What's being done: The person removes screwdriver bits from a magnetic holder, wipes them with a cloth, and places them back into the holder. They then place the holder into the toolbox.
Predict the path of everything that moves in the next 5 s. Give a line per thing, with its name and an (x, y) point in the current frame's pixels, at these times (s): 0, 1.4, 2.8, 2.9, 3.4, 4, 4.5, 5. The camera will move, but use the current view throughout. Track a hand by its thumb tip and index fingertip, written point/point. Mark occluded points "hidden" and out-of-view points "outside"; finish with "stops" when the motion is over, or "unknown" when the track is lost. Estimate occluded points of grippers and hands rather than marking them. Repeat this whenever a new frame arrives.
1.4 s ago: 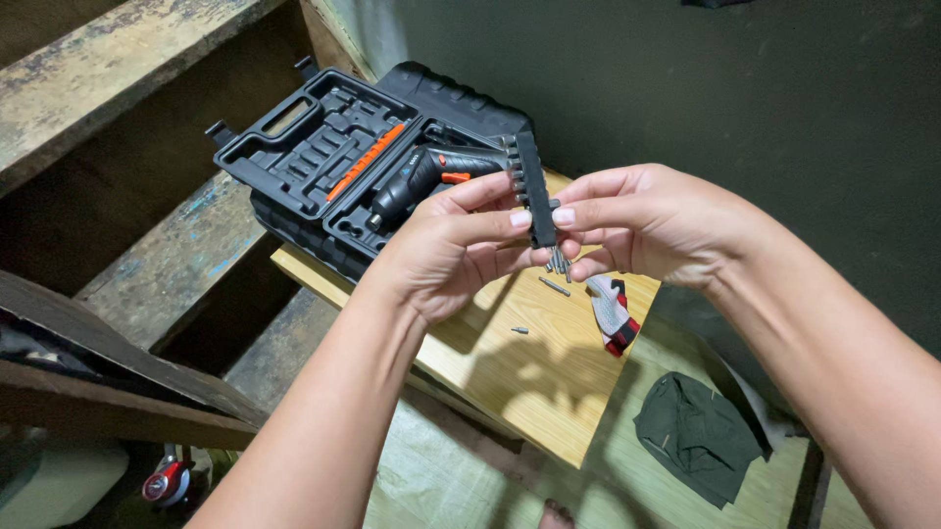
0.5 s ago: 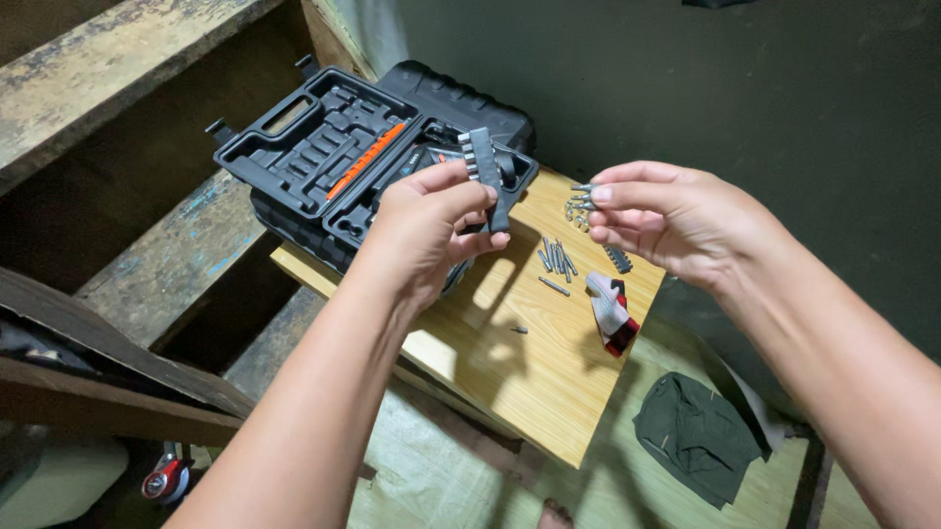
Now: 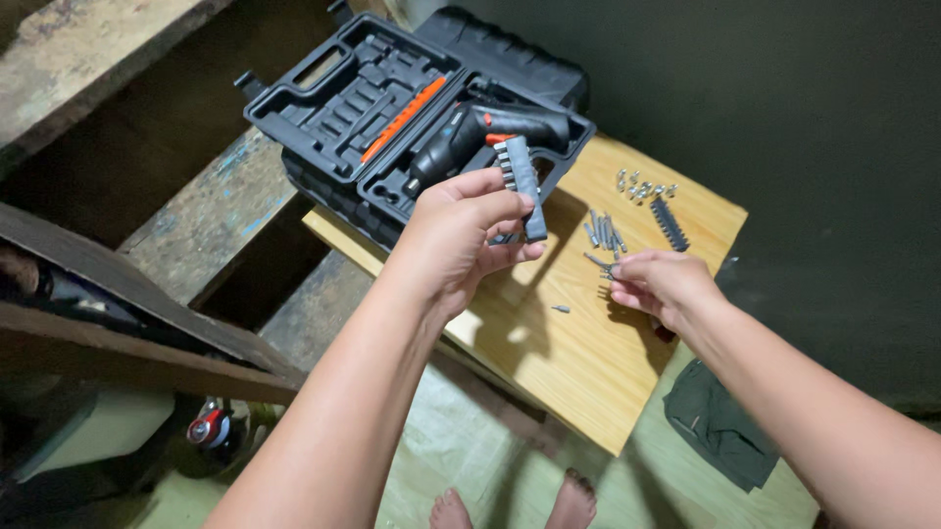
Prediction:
black bit holder strip: (526, 188) (524, 199) (606, 163) (610, 162) (614, 154) (612, 161) (633, 147) (651, 143)
bunch of three short screwdriver bits: (607, 282) (567, 294) (570, 311) stops
left hand: (527, 199)/(533, 187) (526, 207)/(529, 205) (578, 144)/(615, 133) (587, 143)/(619, 128) (600, 135)/(622, 117) (596, 142)/(631, 129) (621, 144)/(648, 99) (636, 134)/(667, 108)
right hand: (622, 268)/(621, 263) (578, 305)/(584, 304) (628, 144)/(620, 130) (632, 144)/(623, 130) (653, 136)/(640, 126) (648, 146)/(644, 135) (680, 142)/(673, 126) (688, 138)/(688, 121)

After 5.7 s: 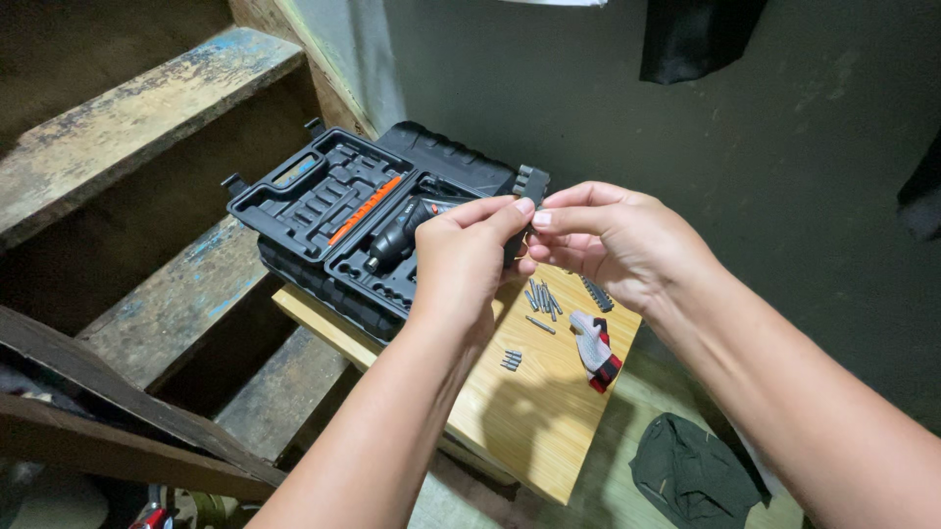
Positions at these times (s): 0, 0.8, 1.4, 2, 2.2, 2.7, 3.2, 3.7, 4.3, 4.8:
black bit holder strip: (525, 215) (493, 234) (479, 262) (474, 259) (482, 246) (510, 219) (507, 207) (506, 202) (513, 207) (510, 209)
pair of short screwdriver bits: hidden (568, 313) (524, 345) stops
left hand: (526, 204)/(535, 208) (492, 226)/(502, 227) (481, 258)/(485, 256) (474, 255)/(478, 253) (486, 242)/(485, 231) (509, 217)/(503, 200) (505, 210)/(507, 193) (502, 203)/(502, 194) (506, 208)/(507, 179) (518, 212)/(506, 183)
right hand: (542, 211)/(545, 204) (580, 313)/(581, 306) (531, 340)/(533, 338) (528, 317)/(527, 320) (533, 244)/(531, 245) (533, 211)/(535, 200) (530, 196)/(528, 192) (531, 192)/(529, 189) (541, 202)/(544, 198) (541, 203)/(539, 198)

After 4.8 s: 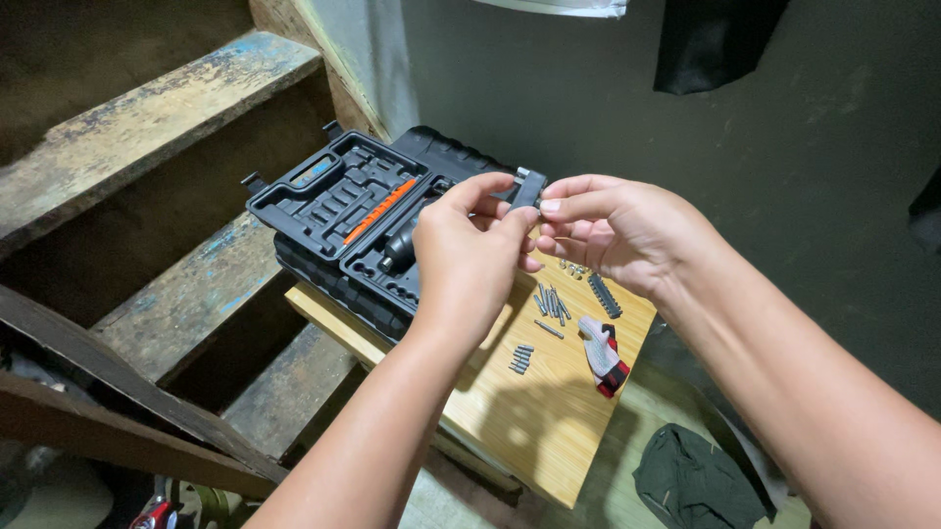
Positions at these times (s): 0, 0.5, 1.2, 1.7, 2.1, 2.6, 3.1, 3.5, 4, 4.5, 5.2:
black bit holder strip: (523, 206) (471, 223) (460, 260) (476, 254) (506, 231) (516, 232) (516, 225) (526, 227) (522, 216) (520, 222) (510, 216)
short silver screwdriver bits: (540, 206) (559, 295) (529, 338) stops
left hand: (531, 208)/(520, 180) (476, 224)/(472, 210) (465, 262)/(460, 251) (483, 257)/(476, 242) (508, 230)/(505, 209) (517, 239)/(505, 200) (509, 232)/(519, 200) (536, 230)/(526, 196) (525, 216)/(525, 203) (527, 218)/(523, 204) (517, 210)/(505, 199)
right hand: (553, 201)/(551, 196) (569, 293)/(568, 286) (538, 341)/(537, 336) (532, 283)/(530, 284) (533, 215)/(532, 209) (543, 217)/(538, 207) (540, 218)/(537, 208) (555, 211)/(550, 201) (554, 202)/(547, 197) (550, 206)/(542, 198) (546, 204)/(538, 198)

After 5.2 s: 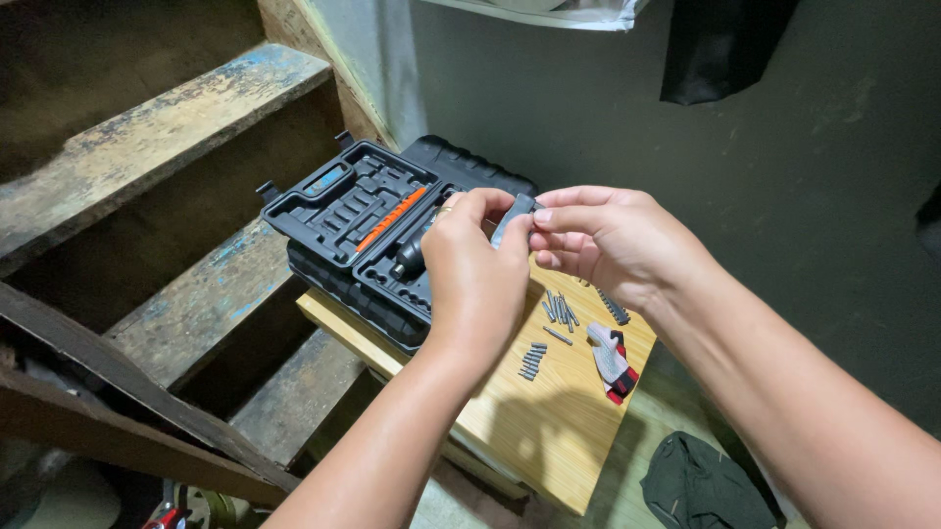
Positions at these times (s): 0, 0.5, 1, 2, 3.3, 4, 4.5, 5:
black bit holder strip: (512, 220) (500, 213) (510, 212) (529, 215) (526, 208) (530, 203) (528, 209) (515, 243)
short silver screwdriver bit: (540, 207) (557, 204) (536, 203) hidden hidden hidden (561, 230) (559, 240)
left hand: (519, 215)/(507, 204) (512, 208)/(501, 198) (515, 207)/(510, 200) (528, 220)/(524, 204) (525, 207)/(527, 188) (532, 195)/(528, 180) (542, 203)/(540, 179) (533, 219)/(536, 214)
right hand: (548, 209)/(540, 203) (569, 198)/(555, 194) (548, 196)/(538, 193) (549, 214)/(544, 204) (549, 203)/(548, 229) (546, 196)/(544, 227) (560, 195)/(558, 220) (552, 227)/(562, 235)

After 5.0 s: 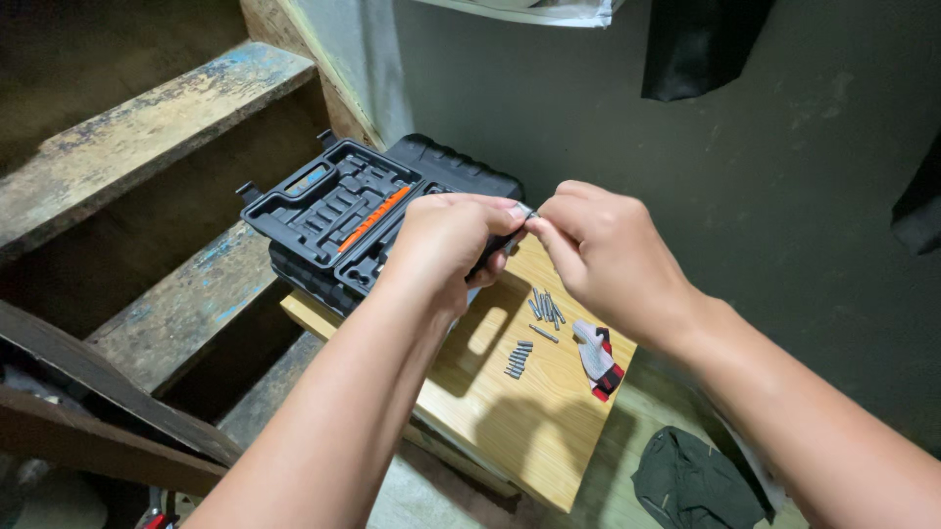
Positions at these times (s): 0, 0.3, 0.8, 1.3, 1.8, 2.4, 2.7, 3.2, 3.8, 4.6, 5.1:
black bit holder strip: (500, 240) (499, 237) (499, 247) (446, 254) (469, 278) (463, 281) (461, 286) (473, 280) (508, 254) (493, 250) (498, 254)
grey, red and black cloth: (598, 359) (598, 359) (598, 359) (598, 359) (598, 359) (598, 359) (598, 359) (595, 328) (535, 230) (489, 235) (504, 233)
short silver screwdriver bit: (544, 236) (543, 242) (550, 264) (555, 279) (539, 334) (529, 338) stops
short silver screwdriver bit: (531, 215) (536, 205) (531, 219) (554, 260) (538, 294) (524, 323) (524, 334) stops
left hand: (518, 215)/(522, 210) (519, 204)/(527, 192) (511, 217)/(515, 211) (449, 216)/(458, 226) (471, 265)/(475, 265) (464, 276)/(468, 276) (462, 286)/(464, 273) (469, 287)/(473, 267) (507, 269)/(456, 208) (478, 244)/(459, 198) (479, 267)/(488, 217)
right hand: (536, 223)/(547, 230) (543, 207)/(542, 236) (535, 227)/(545, 236) (564, 270)/(555, 278) (544, 336)/(542, 330) (531, 329)/(531, 325) (537, 329)/(534, 319) (602, 321)/(609, 313) (540, 234)/(524, 219) (518, 231)/(499, 213) (538, 225)/(518, 204)

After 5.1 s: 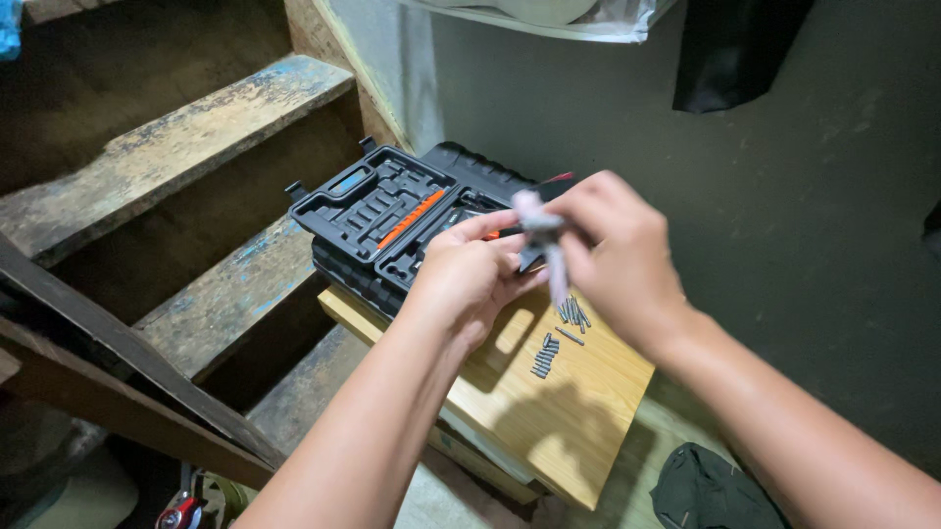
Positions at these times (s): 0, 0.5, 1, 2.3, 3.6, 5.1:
black bit holder strip: (528, 256) (521, 265) (525, 247) hidden (494, 304) (532, 267)
grey, red and black cloth: (543, 228) (529, 238) (545, 210) (532, 251) (623, 367) (623, 367)
short silver screwdriver bit: (547, 338) (547, 338) (547, 338) hidden (547, 343) (562, 231)
left hand: (510, 267)/(519, 220) (515, 258)/(524, 240) (516, 237)/(530, 224) (537, 260)/(551, 260) (490, 296)/(491, 293) (535, 260)/(547, 230)
right hand: (568, 227)/(551, 206) (559, 244)/(543, 226) (579, 212)/(563, 195) (560, 265)/(548, 251) (560, 346)/(547, 340) (582, 230)/(575, 229)

